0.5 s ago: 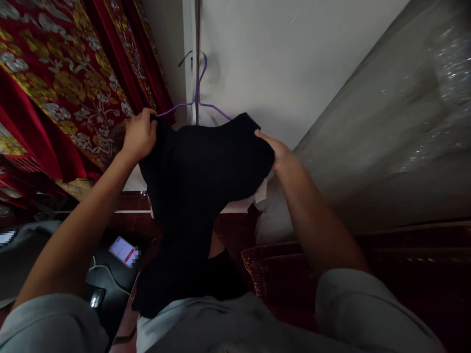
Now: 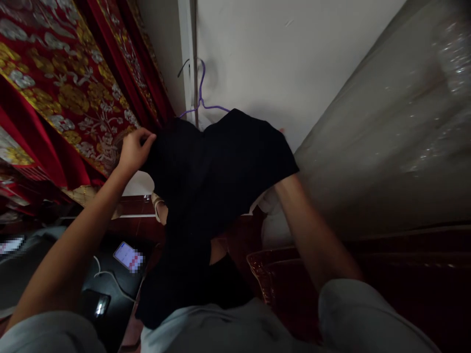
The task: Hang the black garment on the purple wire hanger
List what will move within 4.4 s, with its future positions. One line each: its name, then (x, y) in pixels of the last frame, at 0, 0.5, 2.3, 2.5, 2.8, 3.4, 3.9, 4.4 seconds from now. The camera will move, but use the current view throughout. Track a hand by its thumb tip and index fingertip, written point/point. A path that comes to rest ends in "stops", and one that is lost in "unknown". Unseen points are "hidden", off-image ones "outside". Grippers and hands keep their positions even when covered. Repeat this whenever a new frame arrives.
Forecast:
black garment: (202, 196) (224, 179) (192, 186) (192, 197) (200, 195) (201, 198) (197, 193) (198, 193)
purple wire hanger: (201, 105) (215, 57) (186, 109) stops
left hand: (157, 131)/(155, 135) (181, 105)/(187, 107) (167, 179)/(147, 172) (162, 175)/(134, 167) (187, 183)/(188, 173) (202, 228)/(193, 227) (198, 223)/(201, 229) (194, 226)/(194, 210)

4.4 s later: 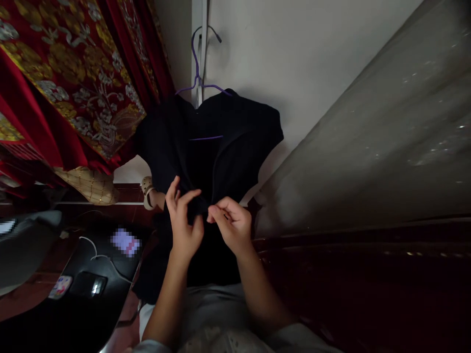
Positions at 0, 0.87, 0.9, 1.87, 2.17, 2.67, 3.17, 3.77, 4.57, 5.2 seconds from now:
black garment: (202, 179) (194, 177) (192, 177) (199, 199) (194, 208) (191, 225) (186, 219) (190, 215) (187, 206) (194, 193)
purple wire hanger: (198, 85) (198, 85) (198, 85) (198, 85) (198, 85) (198, 85) (198, 85) (198, 85) (204, 81) (194, 74)
left hand: (196, 213)/(197, 196) (216, 207)/(221, 208) (218, 206)/(224, 206) unknown
right hand: (209, 207)/(212, 217) (208, 93)/(215, 103) (206, 92)/(214, 104) (199, 168)/(204, 172) (194, 167)/(197, 162) (203, 159)/(196, 157) (217, 136)/(220, 137) (219, 136)/(223, 138) (233, 125)/(232, 119) unknown

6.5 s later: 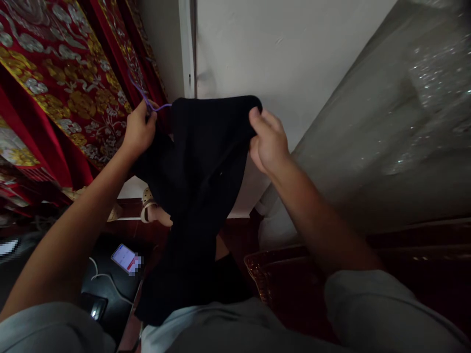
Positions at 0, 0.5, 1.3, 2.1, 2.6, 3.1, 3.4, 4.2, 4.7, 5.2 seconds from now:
black garment: (193, 196) (184, 244) (176, 229) (192, 198) (193, 205) (200, 194) (197, 194) (198, 196) (193, 199) (189, 181)
purple wire hanger: (152, 107) (155, 150) (163, 145) (200, 119) stops
left hand: (158, 109)/(156, 110) (175, 142)/(181, 140) (137, 166)/(147, 169) (182, 190)/(189, 168) (195, 186)/(199, 177) (199, 212)/(186, 198) (198, 219)/(197, 211) (204, 221)/(203, 225) (203, 219)/(205, 226) (210, 192)/(211, 197)
right hand: (251, 107)/(238, 124) (208, 181)/(207, 142) (208, 181)/(207, 145) (220, 150)/(229, 107) (233, 160)/(235, 123) (201, 216)/(197, 211) (197, 217)/(198, 209) (207, 211)/(206, 212) (205, 176)/(204, 180) (211, 119)/(212, 132)

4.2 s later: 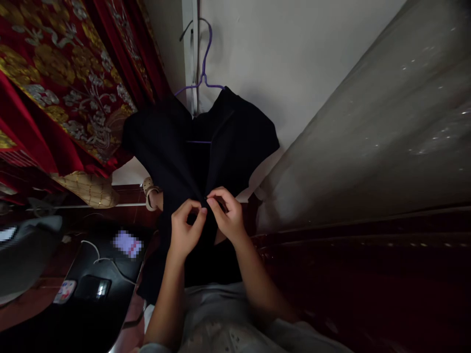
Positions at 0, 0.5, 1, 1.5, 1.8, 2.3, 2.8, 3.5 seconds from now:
black garment: (199, 181) (194, 185) (190, 165) (198, 187) (187, 187) (192, 213) (197, 222) (192, 211)
left hand: (206, 208)/(204, 213) (205, 207)/(207, 214) (214, 177)/(215, 182) (223, 98)/(206, 111) (122, 78)/(120, 96) (160, 156)/(159, 163) (194, 179)/(184, 193) (161, 199)/(171, 193)
right hand: (209, 198)/(208, 199) (208, 159)/(206, 164) (216, 89)/(216, 107) (204, 107)/(210, 125) (207, 151)/(209, 159) (200, 186)/(200, 181) (204, 148)/(197, 150) (208, 114)/(203, 114)

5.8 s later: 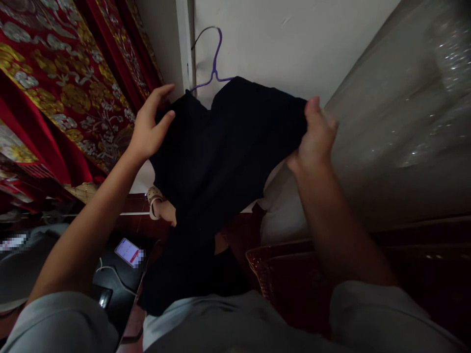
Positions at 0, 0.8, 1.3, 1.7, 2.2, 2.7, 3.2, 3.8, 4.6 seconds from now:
black garment: (210, 176) (183, 220) (171, 230) (195, 192) (198, 188) (199, 196) (199, 203) (200, 192) (199, 194)
purple wire hanger: (214, 76) (159, 144) (144, 165) (191, 109) stops
left hand: (177, 109)/(177, 91) (174, 148)/(175, 158) (173, 172)/(165, 174) (76, 112)/(80, 102) (186, 172)/(193, 153) (195, 201)/(194, 202) (205, 188)/(205, 186) (205, 218)/(211, 213) (198, 223)/(195, 212)
right hand: (317, 91)/(306, 122) (235, 180)/(203, 166) (217, 134)/(216, 143) (262, 93)/(266, 108) (284, 86)/(284, 105) unknown

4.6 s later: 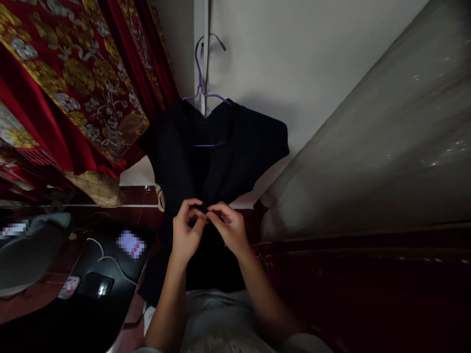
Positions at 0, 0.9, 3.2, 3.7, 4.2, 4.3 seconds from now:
black garment: (206, 186) (211, 169) hidden (190, 225) (196, 211) (194, 214)
left hand: (205, 216)/(202, 205) (228, 191)/(211, 184) unknown
right hand: (208, 212)/(207, 211) (222, 198)/(222, 203) (220, 168)/(220, 169) (192, 151)/(190, 168) (224, 124)/(221, 118) (219, 124)/(217, 126)

